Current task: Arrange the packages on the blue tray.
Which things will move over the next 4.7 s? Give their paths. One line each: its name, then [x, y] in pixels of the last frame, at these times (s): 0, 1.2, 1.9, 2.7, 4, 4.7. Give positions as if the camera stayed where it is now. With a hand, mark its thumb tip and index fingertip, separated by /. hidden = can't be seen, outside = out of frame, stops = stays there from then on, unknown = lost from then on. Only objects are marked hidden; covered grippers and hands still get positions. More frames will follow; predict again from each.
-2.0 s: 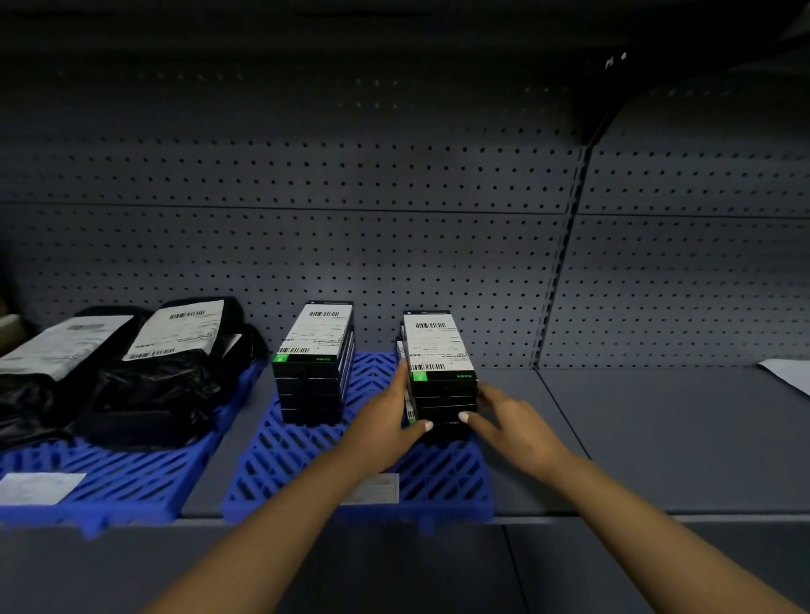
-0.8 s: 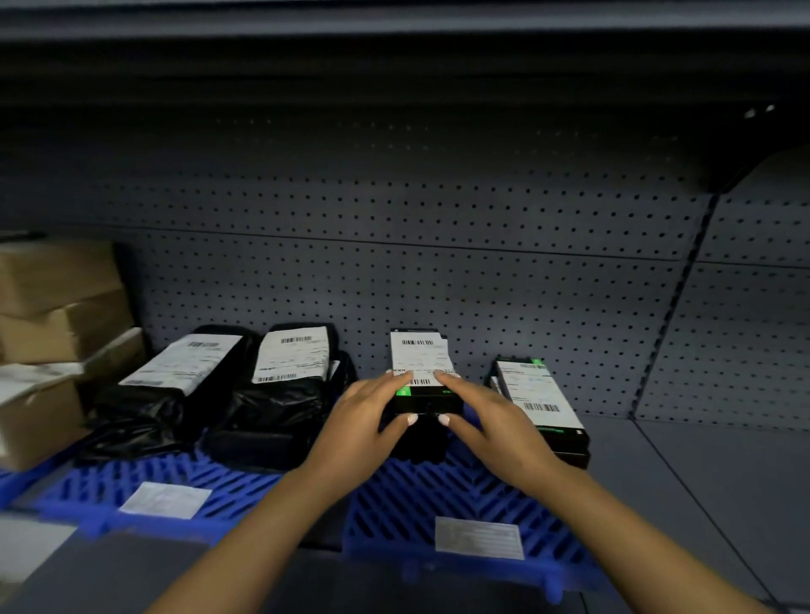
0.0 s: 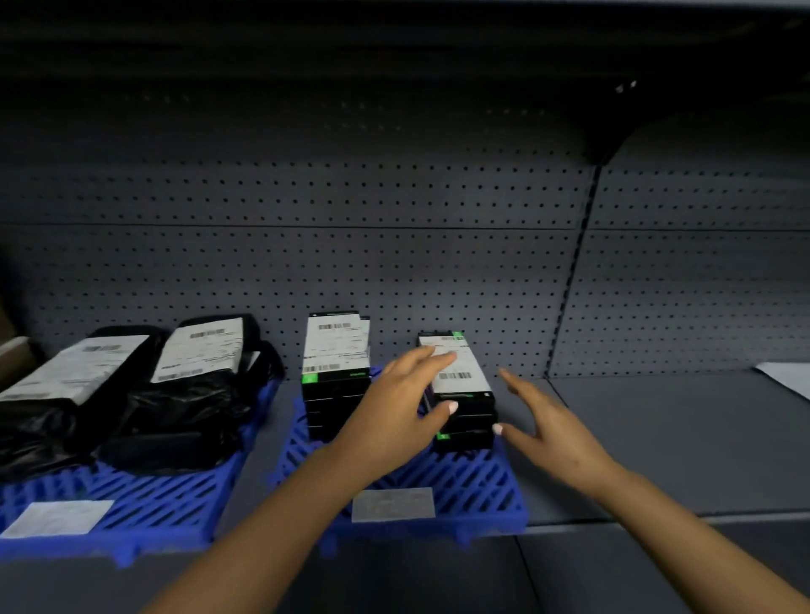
black box with white label and green corner: [457, 370] [483, 380] [475, 376] [464, 352] [467, 359] [460, 362]
left hand: [456, 398]/[455, 343] [441, 437]/[459, 384] [459, 422]/[446, 366] [413, 394]/[423, 349] [475, 415]/[435, 348] [447, 435]/[435, 366]
right hand: [493, 425]/[499, 365] [514, 419]/[491, 374] [509, 409]/[498, 357] [517, 397]/[512, 330] [508, 421]/[500, 350] [476, 434]/[470, 374]

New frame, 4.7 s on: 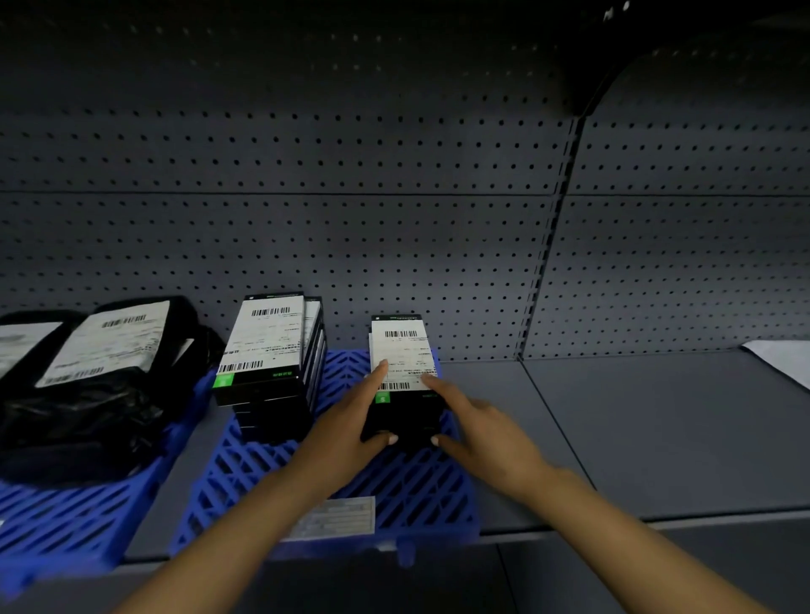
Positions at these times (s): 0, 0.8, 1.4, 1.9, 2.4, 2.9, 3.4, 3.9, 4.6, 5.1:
black box with white label and green corner: [263, 342] [263, 342] [263, 342] [263, 342] [267, 337] [382, 314] [406, 336] stops
black box with white label and green corner: [404, 360] [408, 352] [398, 366] [324, 395] [324, 395] [324, 395] hidden hidden hidden hidden
left hand: [398, 435]/[385, 357] [399, 419]/[388, 348] [406, 415]/[395, 334] [265, 404]/[250, 330] [242, 393]/[258, 343] [362, 368]/[375, 320] [394, 386]/[404, 347] [394, 395]/[406, 346] [389, 416]/[392, 346] [380, 414]/[393, 337]
right hand: [430, 433]/[425, 367] [428, 414]/[427, 361] [425, 408]/[425, 334] [320, 396]/[313, 324] [289, 391]/[276, 346] [418, 372]/[399, 328] [434, 385]/[424, 350] [427, 393]/[424, 351] [425, 416]/[426, 349] [428, 414]/[424, 340]

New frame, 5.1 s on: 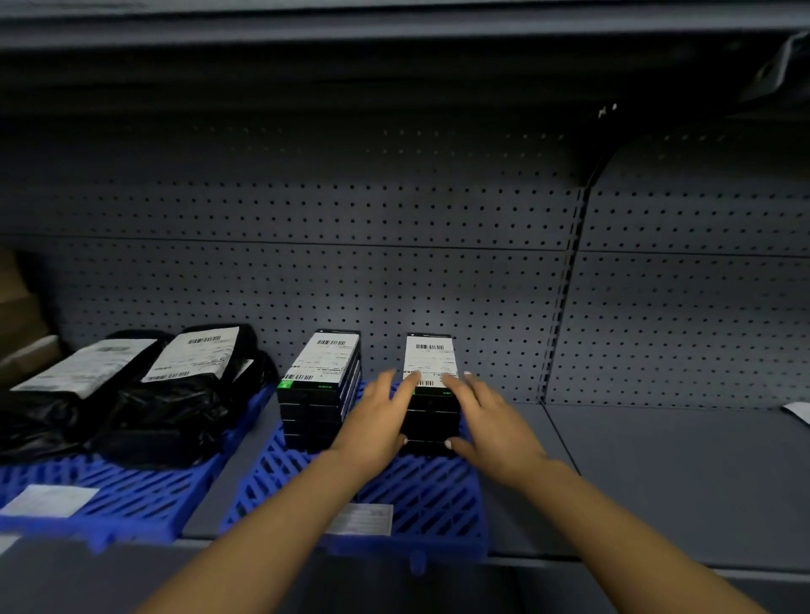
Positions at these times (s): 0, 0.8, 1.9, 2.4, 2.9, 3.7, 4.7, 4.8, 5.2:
black box with white label and green corner: [432, 365] [420, 363] [406, 363] [427, 366] stops
left hand: [403, 432]/[418, 364] [307, 407]/[305, 364] [310, 396]/[320, 345] [404, 441]/[413, 361] [401, 439]/[413, 370] [350, 411]/[344, 342] [288, 413]/[287, 341] [270, 404]/[266, 331] [161, 435]/[151, 361]
right hand: [446, 436]/[445, 369] [332, 403]/[325, 361] [362, 398]/[362, 352] [441, 448]/[460, 363] [443, 443]/[448, 372] [396, 413]/[401, 340] [308, 413]/[314, 345] [294, 400]/[302, 331] [232, 422]/[238, 345]

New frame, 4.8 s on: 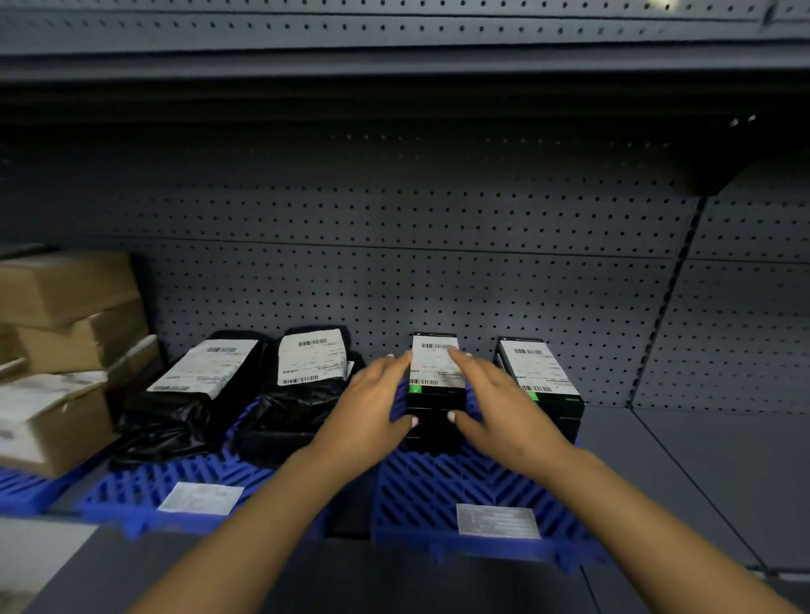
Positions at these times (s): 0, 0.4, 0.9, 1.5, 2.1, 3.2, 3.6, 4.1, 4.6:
left hand: [417, 410]/[409, 338] [333, 440]/[315, 368] [286, 427]/[273, 358] [273, 421]/[279, 365] [260, 421]/[270, 367] [261, 426]/[271, 366] [248, 428]/[251, 342] [152, 454]/[134, 386] [164, 431]/[153, 367]
right hand: [445, 407]/[449, 339] [411, 430]/[408, 355] [329, 427]/[341, 360] [292, 424]/[305, 368] [292, 431]/[293, 367] [296, 433]/[297, 371] [286, 431]/[294, 352] [193, 464]/[200, 386] [154, 438]/[160, 375]

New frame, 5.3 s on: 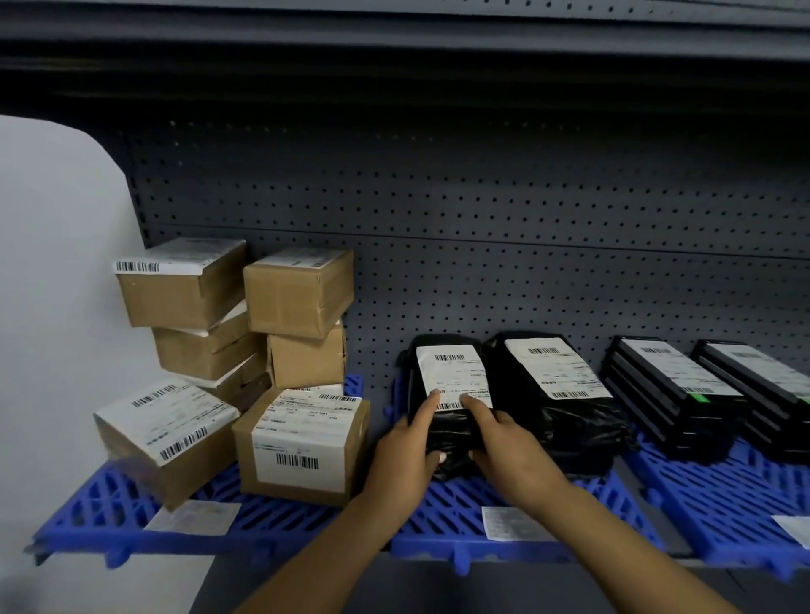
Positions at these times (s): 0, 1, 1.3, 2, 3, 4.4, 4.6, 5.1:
left hand: [440, 448]/[436, 382] [454, 437]/[437, 365] [544, 432]/[531, 361] [548, 411]/[554, 372] [573, 437]/[554, 371] [293, 459]/[277, 379] [281, 465]/[276, 387] [271, 457]/[277, 403]
right hand: [474, 444]/[461, 387] [482, 436]/[475, 370] [582, 436]/[582, 369] [599, 431]/[588, 381] [591, 438]/[584, 375] [358, 466]/[358, 390] [333, 471]/[338, 398] [340, 460]/[342, 404]

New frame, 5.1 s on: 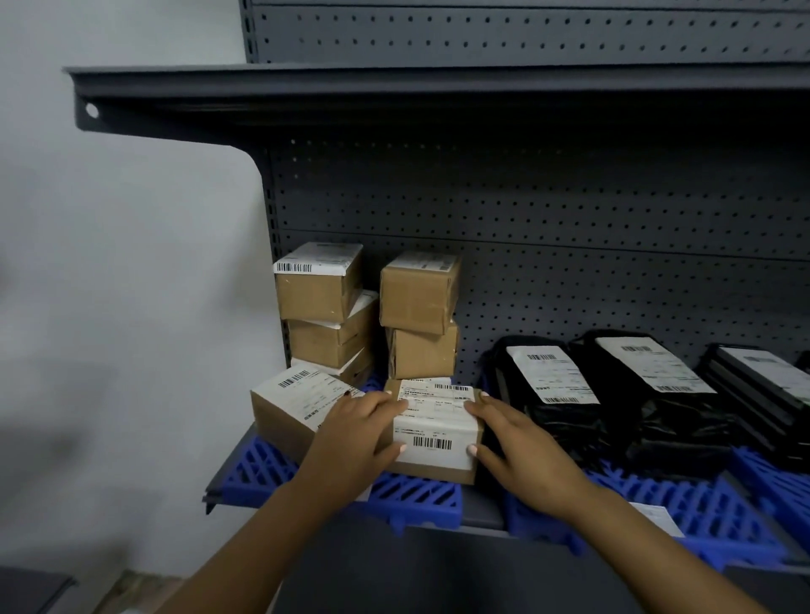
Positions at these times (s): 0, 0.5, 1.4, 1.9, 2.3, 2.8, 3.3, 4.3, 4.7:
cardboard box with large wraparound label: [433, 432] [432, 426] [433, 426] [433, 426] [433, 426] [433, 426] [433, 426] [445, 402] [452, 322]
taped cardboard box with top label: [420, 292] [420, 292] [408, 281] [405, 275] [409, 269] stops
plain brown cardboard box: [423, 352] [423, 352] [422, 350] [421, 345] [420, 344] [422, 345] [422, 345] [414, 335] hidden
left hand: [407, 436]/[407, 389] [416, 420]/[404, 357] [414, 339]/[378, 262] [406, 330]/[385, 276] [405, 365]/[379, 290] [409, 365]/[375, 306] [411, 364]/[373, 308] [417, 419]/[412, 337] [421, 338]/[391, 254]
right hand: [467, 443]/[464, 394] [471, 422]/[471, 367] [442, 314]/[469, 262] [444, 327]/[460, 282] [449, 371]/[476, 323] [439, 371]/[466, 321] [440, 362]/[469, 318] [468, 409]/[490, 345] [482, 344]/[531, 274]

